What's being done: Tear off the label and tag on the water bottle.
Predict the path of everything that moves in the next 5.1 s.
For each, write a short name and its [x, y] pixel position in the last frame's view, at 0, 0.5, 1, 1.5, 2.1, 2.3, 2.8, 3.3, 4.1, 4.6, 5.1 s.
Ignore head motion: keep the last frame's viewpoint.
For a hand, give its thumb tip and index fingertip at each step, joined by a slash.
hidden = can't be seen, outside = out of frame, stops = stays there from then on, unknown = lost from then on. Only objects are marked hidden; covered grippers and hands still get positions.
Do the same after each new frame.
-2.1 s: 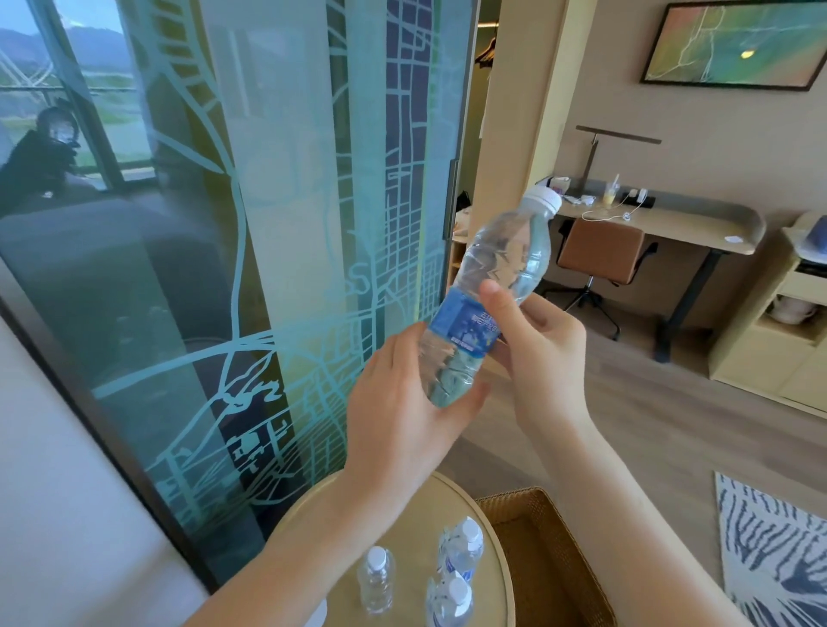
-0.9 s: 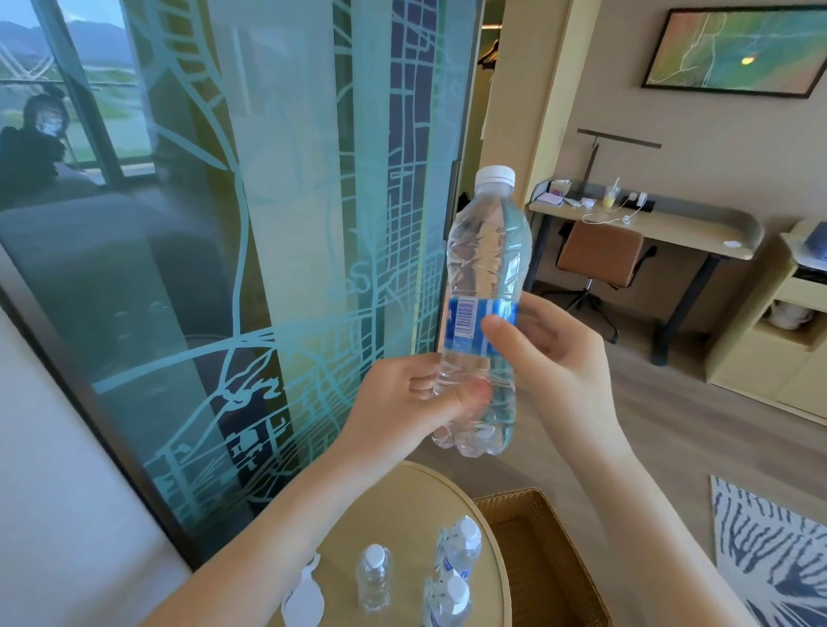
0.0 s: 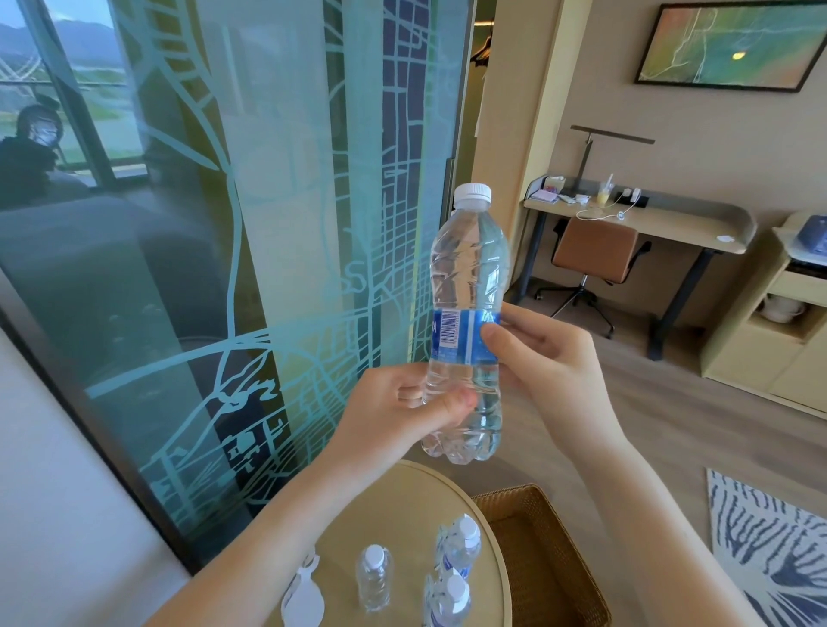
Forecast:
clear water bottle: [467, 326] [467, 326] [480, 329] [489, 324] [481, 331] [487, 339] [487, 335] [501, 333] [513, 337] [509, 329] [502, 323]
blue bottle label: [465, 336] [466, 336] [478, 341] [482, 340] [478, 346] [480, 354] [479, 354] [490, 345] [478, 345] [514, 350] [508, 348]
left hand: [472, 385]/[485, 372] [475, 389]/[486, 378] [469, 369]/[465, 352] [473, 351]/[462, 339] [457, 352]/[458, 348] [457, 358]/[457, 354] [457, 362]/[457, 357] [447, 347]/[451, 344] [410, 337]/[412, 332] [499, 417]/[478, 384] [524, 431]/[489, 373]
right hand: [488, 332]/[472, 307] [481, 331]/[478, 306] [481, 332]/[471, 323] [484, 333]/[484, 317] [499, 309]/[473, 318] [500, 300]/[476, 295] [497, 291]/[481, 309] [516, 285]/[490, 301] [536, 287]/[498, 300] [529, 277]/[495, 290] [526, 276]/[492, 286]

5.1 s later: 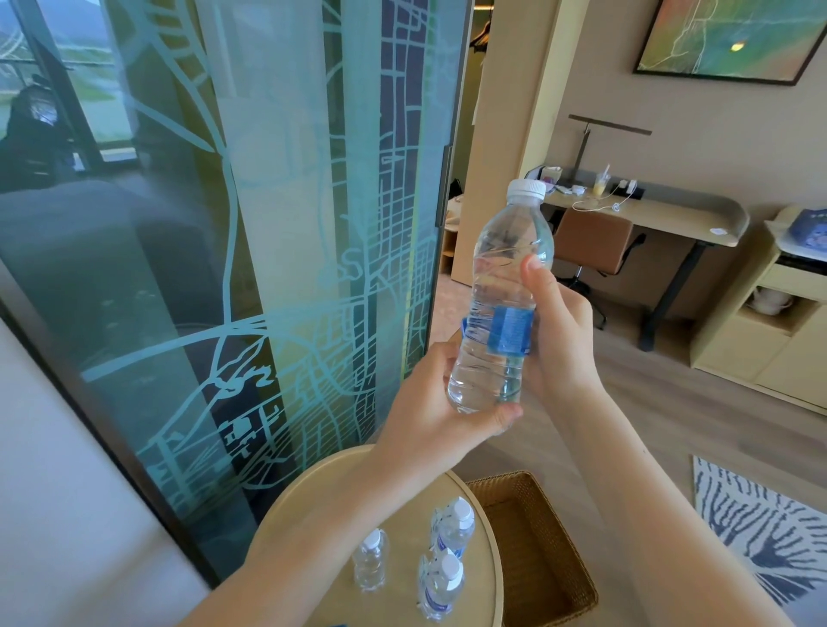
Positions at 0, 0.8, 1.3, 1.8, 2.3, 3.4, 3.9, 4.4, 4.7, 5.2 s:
clear water bottle: [501, 305] [455, 290] [435, 310] [442, 310] [444, 314] [399, 333] [333, 392] [303, 478] [296, 493] [295, 477]
blue bottle label: [507, 330] [481, 320] [487, 338] [478, 351] [475, 363] [482, 378] [363, 532] outside outside outside
left hand: [521, 411]/[487, 355] [472, 388]/[462, 359] [451, 395]/[436, 365] [454, 395]/[437, 364] [457, 397]/[442, 369] [422, 418]/[412, 386] [345, 483]/[333, 449] [315, 550]/[301, 519] [308, 569]/[295, 547] [310, 547]/[295, 521]
right hand: [525, 259]/[492, 269] [505, 293]/[473, 308] [491, 325]/[496, 336] [468, 336]/[470, 344] [461, 352]/[461, 352] [488, 348]/[480, 359] [375, 524]/[378, 518] outside/[347, 625] outside [344, 497]/[334, 488]

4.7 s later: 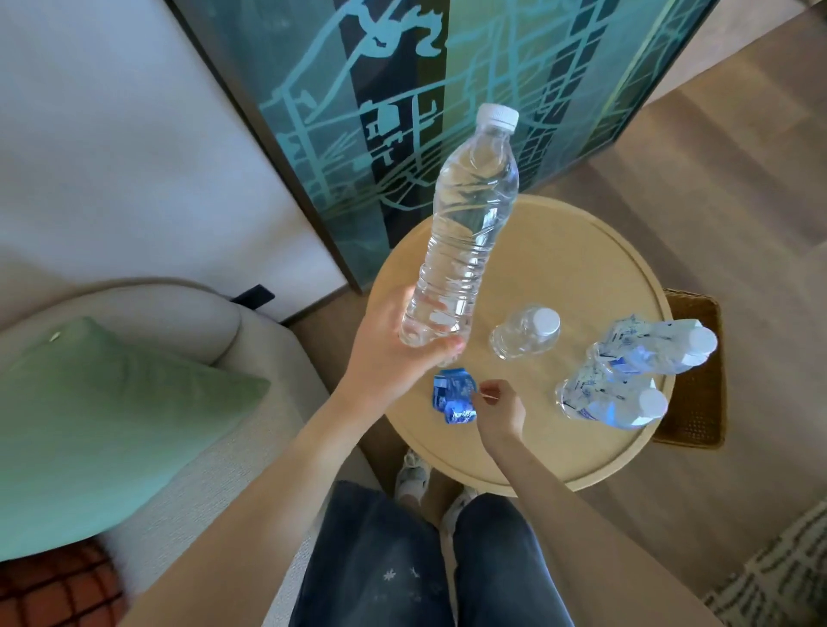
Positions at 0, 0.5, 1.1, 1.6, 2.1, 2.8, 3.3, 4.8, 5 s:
clear water bottle: [463, 230] [479, 201] [605, 147] [554, 230] [544, 255] [541, 275] stops
clear water bottle: [610, 399] [610, 399] [610, 399] [610, 399] [610, 399] [610, 399] [610, 399] outside hidden
white printed neck tag: [594, 392] [594, 392] [594, 392] [594, 392] [594, 392] [594, 392] [594, 392] outside hidden
left hand: [463, 338]/[447, 301] [479, 318]/[462, 273] [562, 261]/[546, 202] [531, 289]/[529, 251] [527, 301]/[523, 264] [504, 275]/[501, 245] [600, 350]/[619, 335] [799, 284]/outside outside
right hand: [478, 397]/[481, 390] [570, 270]/[548, 245] [614, 134]/[624, 113] [545, 234]/[580, 203] [535, 269]/[568, 228] [564, 269]/[594, 219] [671, 412]/[693, 384] unknown

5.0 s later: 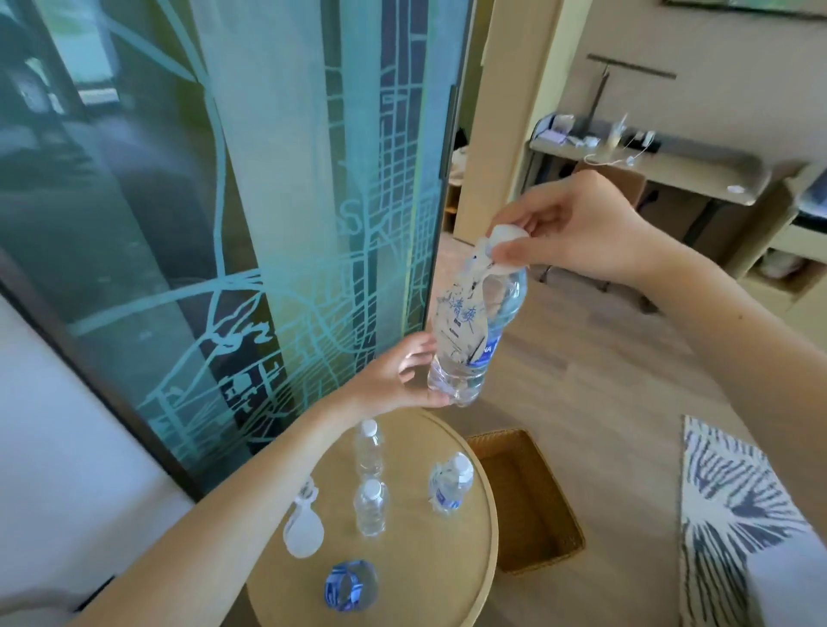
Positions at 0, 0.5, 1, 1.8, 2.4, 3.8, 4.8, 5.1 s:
clear water bottle: [479, 318] [478, 302] [460, 335] [444, 350] [434, 354] [224, 471] [229, 504] [234, 456]
white printed neck tag: [461, 314] [467, 282] [452, 324] [484, 355] [499, 356] [294, 431] [309, 521] [309, 521]
blue bottle label: [481, 352] [470, 330] [448, 372] [430, 378] [424, 386] [221, 496] [225, 517] [229, 470]
left hand: [452, 402]/[440, 337] [473, 378]/[475, 348] [459, 407]/[455, 371] [446, 426]/[444, 385] [436, 436]/[431, 394] [251, 534]/[234, 522] [249, 542]/[239, 538] [257, 501]/[249, 491]
right hand: [492, 256]/[492, 237] [508, 203]/[497, 188] [529, 247]/[506, 264] [504, 285]/[496, 268] [496, 288]/[483, 272] [338, 394]/[341, 395] [326, 470]/[325, 469] [272, 433]/[260, 435]

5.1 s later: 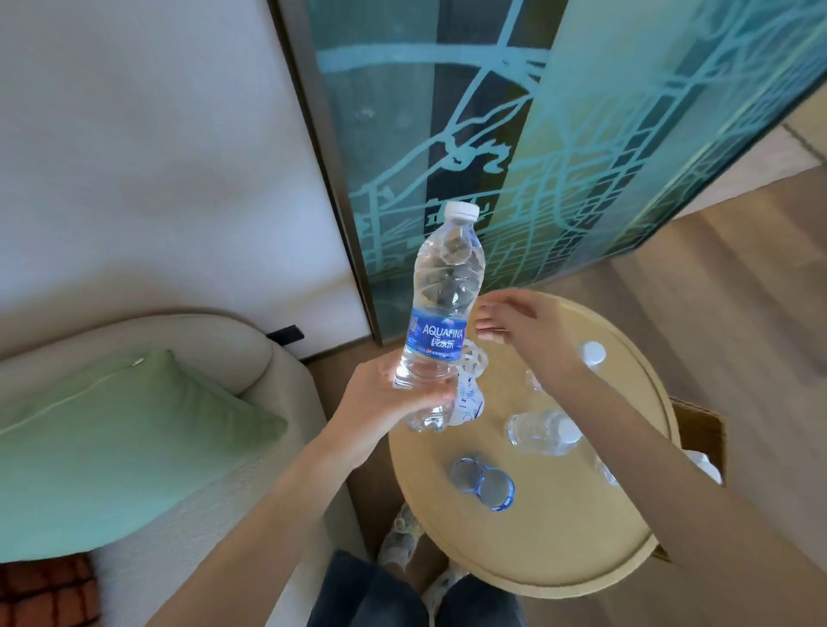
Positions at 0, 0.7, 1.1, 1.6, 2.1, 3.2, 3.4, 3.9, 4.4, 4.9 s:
blue bottle label: [437, 336] hidden hidden hidden hidden hidden hidden outside hidden hidden

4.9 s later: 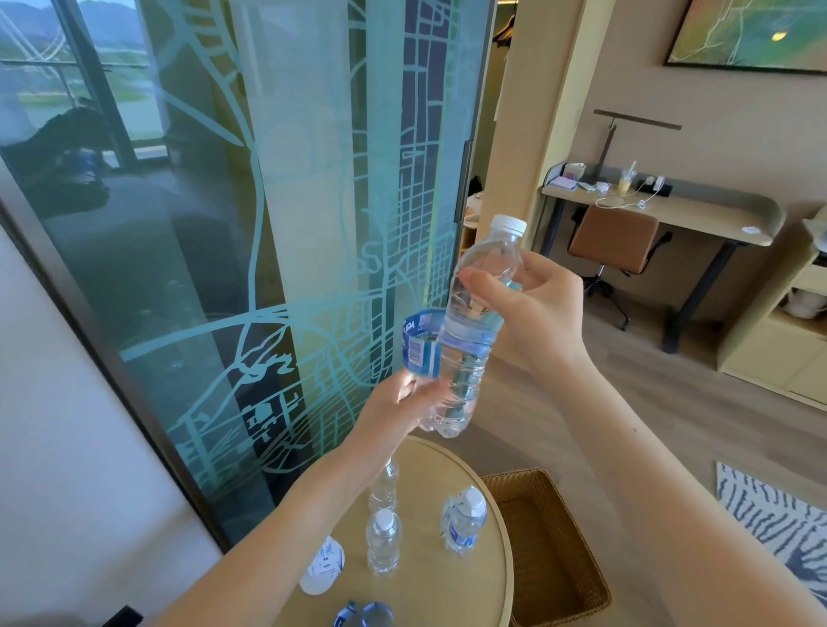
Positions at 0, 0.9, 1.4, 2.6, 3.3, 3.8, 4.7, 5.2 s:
clear water bottle: [472, 326] [467, 313] [449, 299] [433, 310] [307, 407] [274, 500] [276, 524] [297, 496]
blue bottle label: [425, 344] [425, 330] [469, 339] [504, 377] [365, 466] [313, 553] [344, 623] [316, 590]
left hand: [456, 383]/[450, 368] [471, 397]/[455, 372] [453, 381]/[449, 359] [430, 389]/[407, 355] [311, 483]/[284, 462] [277, 566]/[254, 549] [274, 589]/[256, 570] [292, 562]/[276, 537]
right hand: [465, 272]/[482, 257] [469, 260]/[490, 245] [473, 326]/[452, 299] [503, 339]/[503, 352] [388, 449]/[382, 457] [334, 537]/[330, 531] [363, 614]/[360, 587] [322, 482]/[315, 482]

